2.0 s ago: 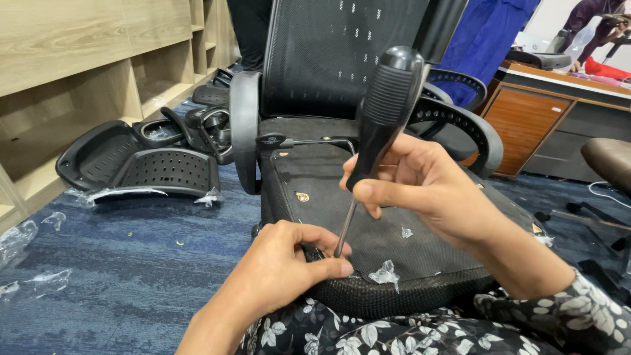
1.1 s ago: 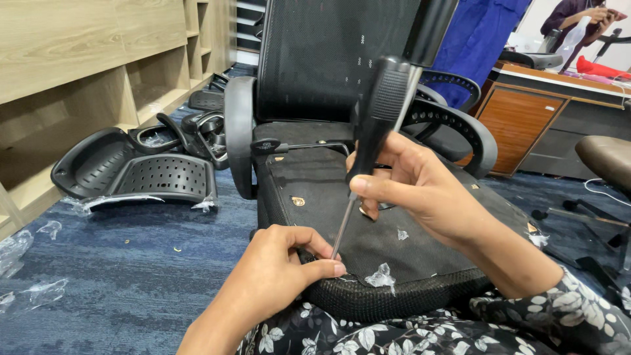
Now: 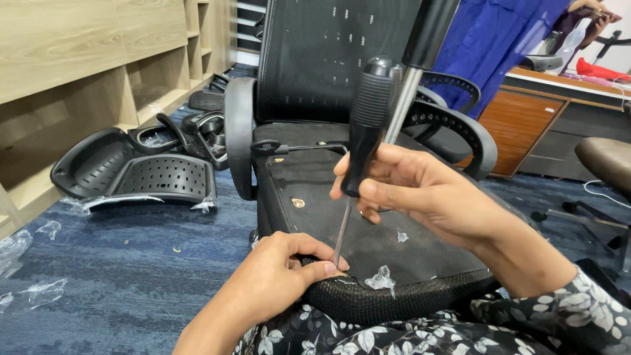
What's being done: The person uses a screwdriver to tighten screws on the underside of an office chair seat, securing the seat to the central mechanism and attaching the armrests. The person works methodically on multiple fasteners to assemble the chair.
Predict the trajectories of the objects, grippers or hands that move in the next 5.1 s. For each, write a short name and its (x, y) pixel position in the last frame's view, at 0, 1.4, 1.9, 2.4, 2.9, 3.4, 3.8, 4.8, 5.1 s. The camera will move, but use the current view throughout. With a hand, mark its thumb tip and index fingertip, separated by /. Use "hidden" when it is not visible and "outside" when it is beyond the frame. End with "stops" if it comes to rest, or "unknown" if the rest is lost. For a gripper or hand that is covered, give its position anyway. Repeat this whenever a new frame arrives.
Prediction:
left hand: (336, 270)/(339, 267) (341, 260)/(344, 261) (333, 268)/(331, 267) (336, 275)/(321, 268) (339, 278)/(336, 266) (333, 274)/(339, 266) (338, 272)/(325, 268) (337, 272)/(339, 262) (341, 278)/(344, 247)
right hand: (363, 185)/(338, 173) (362, 187)/(335, 167) (354, 190)/(340, 168) (348, 204)/(337, 172) (358, 205)/(333, 176) (364, 190)/(333, 166) (350, 199)/(342, 170) (364, 193)/(338, 158) (354, 207)/(338, 184)

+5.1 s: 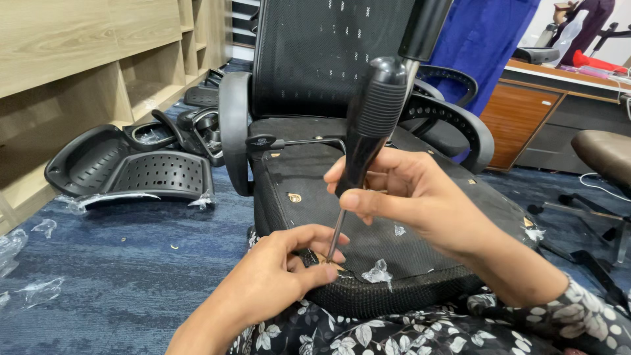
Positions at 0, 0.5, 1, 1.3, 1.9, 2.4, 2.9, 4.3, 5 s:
black-handled screwdriver: (359, 158) (354, 154) (365, 158) (366, 156) (372, 155) (375, 157) (381, 161) (359, 153) (381, 157)
left hand: (338, 274)/(341, 243) (330, 270)/(338, 259) (332, 272)/(334, 250) (329, 270)/(340, 253) (335, 260)/(345, 244) (331, 268)/(334, 243) (335, 271)/(332, 241) (335, 269)/(335, 248) (335, 278)/(337, 244)
right hand: (350, 202)/(334, 179) (359, 180)/(330, 162) (348, 192)/(339, 173) (364, 190)/(330, 162) (367, 190)/(340, 164) (351, 198)/(343, 176) (369, 194)/(347, 171) (340, 195)/(335, 167) (360, 201)/(357, 171)

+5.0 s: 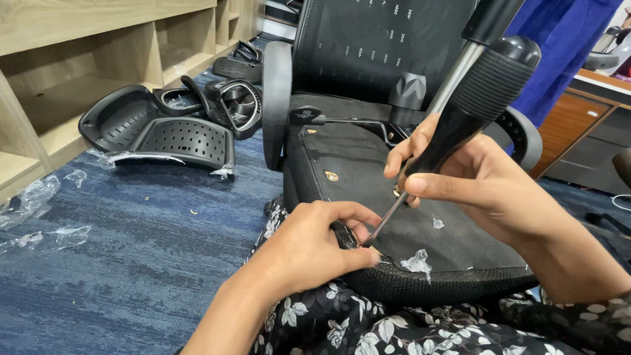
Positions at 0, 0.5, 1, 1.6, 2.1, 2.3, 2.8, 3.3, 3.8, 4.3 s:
black-handled screwdriver: (446, 141) (446, 140) (443, 144) (423, 122) (430, 126) (424, 130) (429, 130) (417, 134) (415, 135) (419, 131)
left hand: (377, 262)/(378, 228) (369, 251)/(374, 240) (373, 254)/(366, 232) (356, 244)/(360, 230) (344, 232)/(354, 210) (349, 232)/(352, 214) (346, 229)/(358, 218) (363, 255)/(366, 224) (356, 251)/(368, 226) (373, 234)/(363, 231)
right hand: (416, 184)/(414, 153) (436, 180)/(395, 154) (410, 184)/(411, 163) (420, 131)/(398, 131) (433, 131)/(412, 123) (427, 138)/(405, 125) (434, 142)/(409, 112) (430, 145)/(407, 107) (423, 148)/(402, 112) (409, 151)/(397, 133)

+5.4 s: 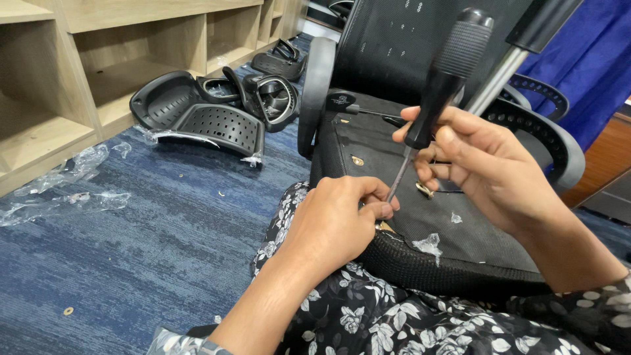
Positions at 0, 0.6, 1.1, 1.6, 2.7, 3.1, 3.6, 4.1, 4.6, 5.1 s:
black-handled screwdriver: (432, 110) (442, 109) (435, 111) (456, 109) outside outside (622, 198) (609, 201) (590, 169) (575, 165)
black office chair with armrests: (432, 153) (432, 153) (432, 153) (432, 153) (432, 153) (428, 162) (414, 167) (440, 155) stops
left hand: (387, 204)/(392, 205) (393, 208)/(386, 210) (395, 206)/(388, 208) (395, 206)/(396, 210) (576, 161)/(567, 165) (535, 150)/(545, 140) (507, 163)/(504, 139) (528, 159)/(535, 157) (453, 139)/(460, 148) (420, 183)/(417, 180)
right hand: (445, 135)/(412, 116) (430, 145)/(414, 131) (432, 147)/(404, 124) (421, 154)/(426, 127) outside outside/(622, 183) outside/(604, 194) (625, 193)/(599, 202) (604, 159)/(588, 170) (586, 152)/(566, 165)

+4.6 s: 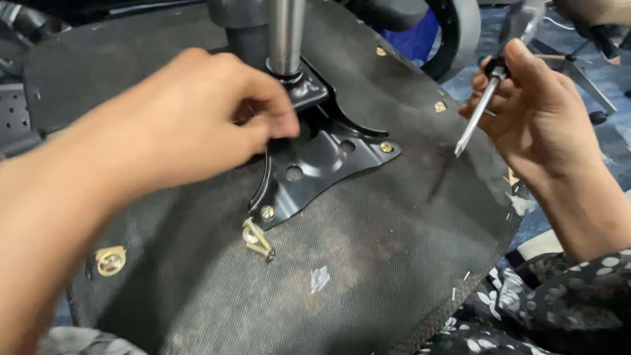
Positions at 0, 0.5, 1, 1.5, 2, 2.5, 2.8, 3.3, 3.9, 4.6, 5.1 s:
black-handled screwdriver: (498, 71) (477, 76) (497, 76) (485, 87) (483, 89) (482, 88) (480, 91) (462, 99) (429, 120) (437, 115) (455, 175)
black office chair with armrests: (291, 118) (291, 118) (291, 118) (291, 118) (291, 118) (291, 118) (291, 118) (286, 117) (286, 115) (279, 120) (274, 110)
brass bolt: (260, 250) (254, 244) (263, 256) (265, 217) (246, 201) (263, 272) stops
brass bolt: (257, 234) (249, 231) (259, 239) (262, 205) (242, 181) (266, 210) (275, 203) hidden hidden hidden hidden
left hand: (271, 121)/(295, 124) (243, 244)/(242, 224) (257, 253)/(247, 244) (254, 214)/(247, 209) (235, 201)/(237, 191) (263, 210)/(260, 199) (272, 206)/(271, 193) (304, 224)/(299, 217) (304, 156)/(291, 166) outside/(69, 17) outside
right hand: (516, 50)/(495, 71) (491, 50)/(464, 76) (508, 53)/(485, 79) (493, 65)/(478, 82) (492, 73)/(481, 85) (490, 69)/(480, 82) (491, 71)/(479, 85) (469, 85)/(455, 93) (426, 107)/(420, 117) (433, 96)/(425, 117) (447, 150)/(435, 177)

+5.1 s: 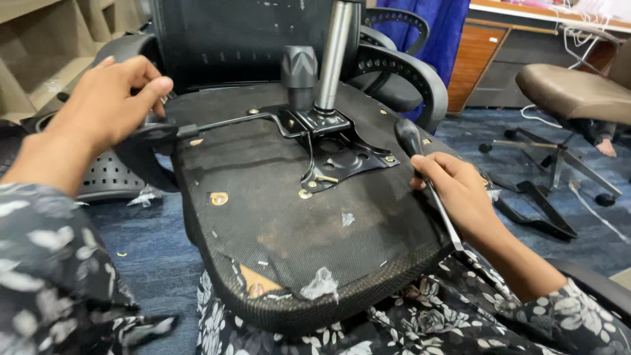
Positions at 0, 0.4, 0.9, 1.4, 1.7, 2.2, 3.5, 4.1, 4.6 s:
black-handled screwdriver: (426, 177) (413, 193) (422, 172) (428, 157) (418, 126) (389, 125) (322, 111) (314, 111) (313, 109)
black office chair with armrests: (315, 143) (303, 153) (285, 150) (291, 146) (255, 131) (257, 96) (277, 151) (283, 151) (283, 151)
left hand: (162, 85)/(155, 95) (136, 63)/(131, 71) (158, 94)/(153, 87) (189, 87)/(180, 88) (227, 98)/(211, 101) (274, 134)/(259, 138) (260, 211)/(269, 210) (233, 245)/(241, 245) (234, 249)/(238, 253)
right hand: (418, 161)/(415, 182) (405, 185)/(415, 197) (414, 169)/(424, 175) (420, 151)/(429, 158) (415, 116)/(408, 130) (387, 107)/(378, 121) (326, 105)/(316, 107) (314, 109)/(307, 114) (313, 108)/(306, 111)

